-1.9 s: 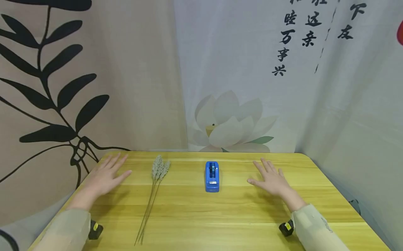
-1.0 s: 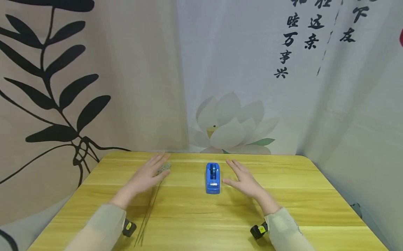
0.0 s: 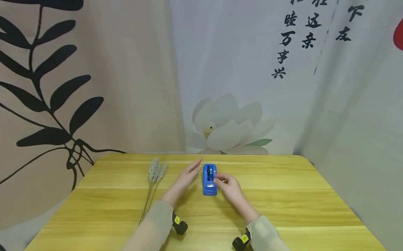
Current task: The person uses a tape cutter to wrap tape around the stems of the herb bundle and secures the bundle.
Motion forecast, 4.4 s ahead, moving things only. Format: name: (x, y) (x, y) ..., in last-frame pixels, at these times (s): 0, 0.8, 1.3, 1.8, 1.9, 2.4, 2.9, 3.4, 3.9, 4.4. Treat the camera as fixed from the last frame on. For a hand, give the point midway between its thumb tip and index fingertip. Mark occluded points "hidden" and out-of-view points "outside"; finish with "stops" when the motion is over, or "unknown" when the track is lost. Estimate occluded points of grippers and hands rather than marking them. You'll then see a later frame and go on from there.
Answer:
left hand: (198, 162) (203, 167) stops
right hand: (211, 178) (209, 183) (208, 183) (207, 183) (207, 183) (207, 180) (207, 183) (207, 187) (207, 191) (207, 195)

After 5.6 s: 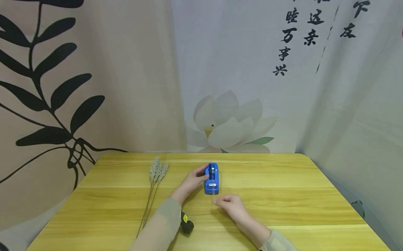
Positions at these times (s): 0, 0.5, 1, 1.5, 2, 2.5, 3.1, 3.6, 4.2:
clear tape strip: (214, 194) (214, 196) (214, 198) (214, 200) stops
right hand: (210, 202) (211, 206) (211, 210) (210, 213) stops

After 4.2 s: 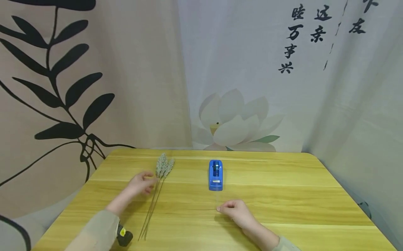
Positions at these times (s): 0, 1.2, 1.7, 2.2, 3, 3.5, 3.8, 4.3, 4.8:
dried herb bundle: (158, 188) (156, 185) (154, 185) (150, 182) (165, 183) (190, 224) (201, 229) (215, 213) (216, 203)
clear tape strip: (218, 199) (218, 199) (217, 199) (218, 198) (219, 193) (220, 189) stops
left hand: (152, 177) (155, 189) (153, 190) (152, 183) (168, 179) (186, 218) (197, 224) (207, 212) (209, 204)
right hand: (215, 210) (214, 210) (214, 210) (215, 209) (216, 201) (217, 198) stops

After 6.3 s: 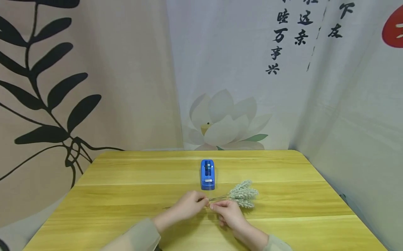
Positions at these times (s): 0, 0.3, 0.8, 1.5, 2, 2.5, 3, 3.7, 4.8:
right hand: (206, 206) (205, 203) (206, 203) (214, 203) (209, 201) (211, 201) (208, 206) (208, 203) (212, 200)

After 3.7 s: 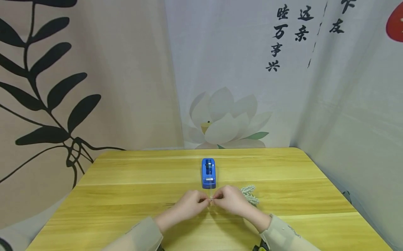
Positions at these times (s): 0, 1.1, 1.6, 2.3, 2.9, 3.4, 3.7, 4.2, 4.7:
right hand: (209, 202) (213, 199) (214, 199) (213, 198) (213, 200) (213, 201) (213, 201) (214, 198) (217, 201)

